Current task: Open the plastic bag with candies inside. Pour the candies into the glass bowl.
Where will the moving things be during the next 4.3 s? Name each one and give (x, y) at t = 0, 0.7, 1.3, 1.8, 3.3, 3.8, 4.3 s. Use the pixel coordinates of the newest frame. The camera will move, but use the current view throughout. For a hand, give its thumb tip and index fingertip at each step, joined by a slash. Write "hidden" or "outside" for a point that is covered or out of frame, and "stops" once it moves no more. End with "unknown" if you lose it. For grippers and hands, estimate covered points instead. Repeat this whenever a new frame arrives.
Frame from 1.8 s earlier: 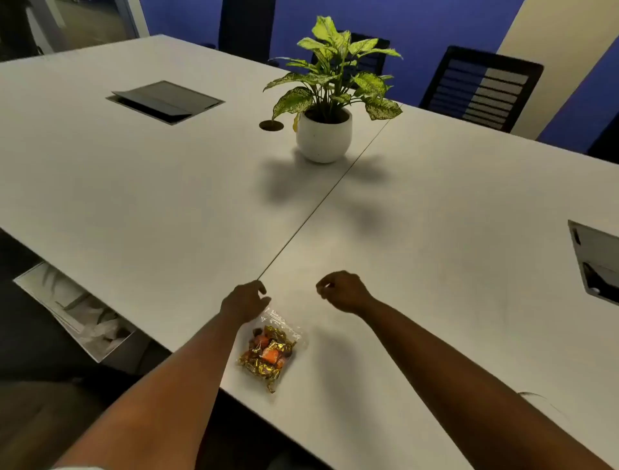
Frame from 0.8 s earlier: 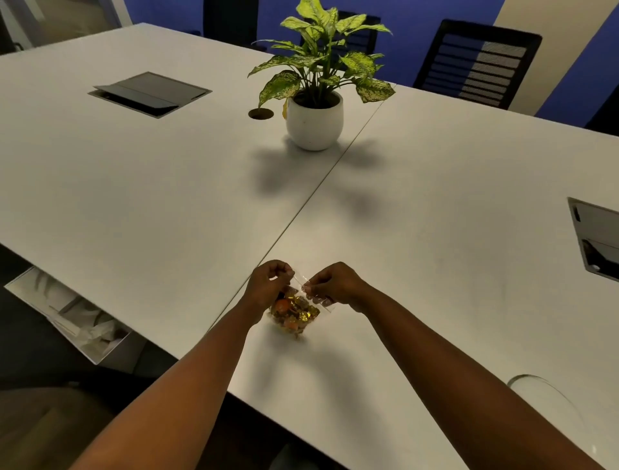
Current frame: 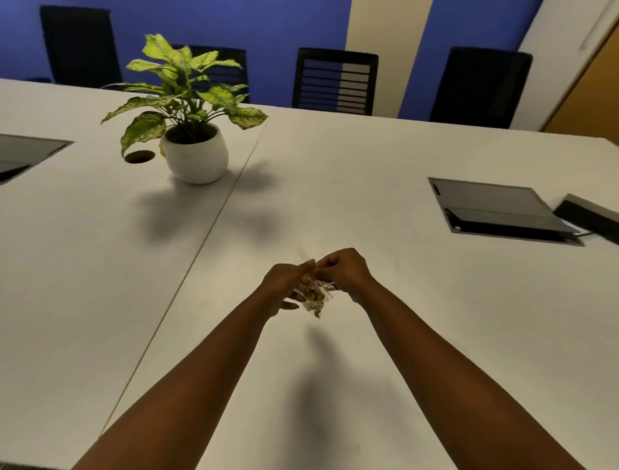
clear plastic bag: (313, 290) (353, 302) (359, 300) (360, 297) (353, 302) (342, 297) (355, 282)
gold and orange wrapped candies: (312, 295) (354, 309) (359, 308) (359, 302) (350, 308) (340, 304) (352, 289)
glass bowl: (441, 366) (441, 366) (441, 366) (441, 366) (435, 374) (386, 341) (378, 338)
left hand: (314, 259)/(312, 282) (350, 266)/(354, 285) (353, 269)/(356, 288) (353, 274)/(358, 288) (344, 282)/(344, 292) (334, 279)/(336, 285) (343, 263)/(345, 270)
right hand: (310, 273)/(312, 271) (342, 285)/(350, 284) (351, 280)/(365, 281) (362, 275)/(362, 281) (426, 345)/(417, 350) (396, 329)/(390, 331) (383, 293)/(387, 311)

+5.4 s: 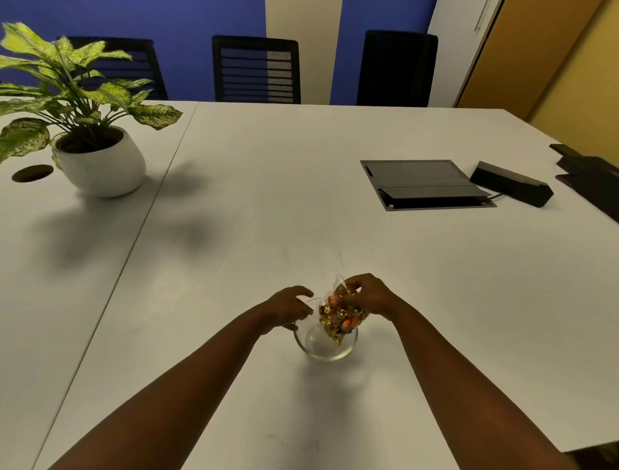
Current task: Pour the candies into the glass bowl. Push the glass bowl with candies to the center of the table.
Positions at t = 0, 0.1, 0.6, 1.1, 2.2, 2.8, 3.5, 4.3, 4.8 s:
clear plastic bag: (341, 309) (337, 310) (333, 309) (330, 283) (270, 338) (269, 347) (269, 347) (269, 347) hidden
gold and orange wrapped candies: (340, 316) (335, 318) (325, 330) (325, 335) (323, 332) (319, 321) (295, 274) (291, 217) (286, 183)
glass bowl: (326, 329) (325, 330) (325, 330) (325, 330) (325, 330) (321, 319) (296, 271) (291, 217) (286, 185)
left hand: (305, 317)/(313, 299) (305, 316)/(317, 306) (310, 310)/(313, 294) (309, 291)/(312, 293) (247, 352)/(255, 353) (257, 295)/(259, 292) (264, 254)/(284, 267) (263, 209)/(279, 221) (265, 181)/(277, 190)
right hand: (331, 302)/(336, 295) (330, 303)/(331, 293) (333, 298)/(328, 292) (323, 276)/(320, 264) (343, 311)/(334, 312) (339, 300)/(327, 305) (326, 252)/(311, 256) (320, 209)/(307, 206) (309, 181)/(299, 179)

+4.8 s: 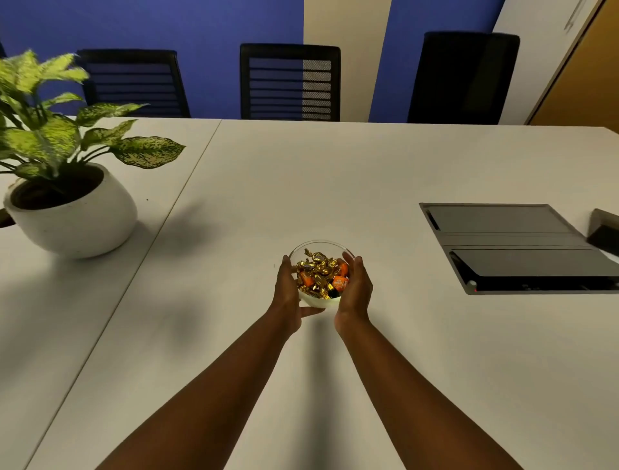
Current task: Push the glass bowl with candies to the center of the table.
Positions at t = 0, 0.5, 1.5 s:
gold and orange wrapped candies: (321, 275) (316, 240) (312, 243)
glass bowl: (321, 273) (316, 239) (311, 243)
left hand: (288, 260)/(306, 268) (290, 233)/(304, 236) (287, 235)/(292, 239)
right hand: (356, 261)/(340, 253) (342, 235)/(334, 227) (334, 239)/(329, 230)

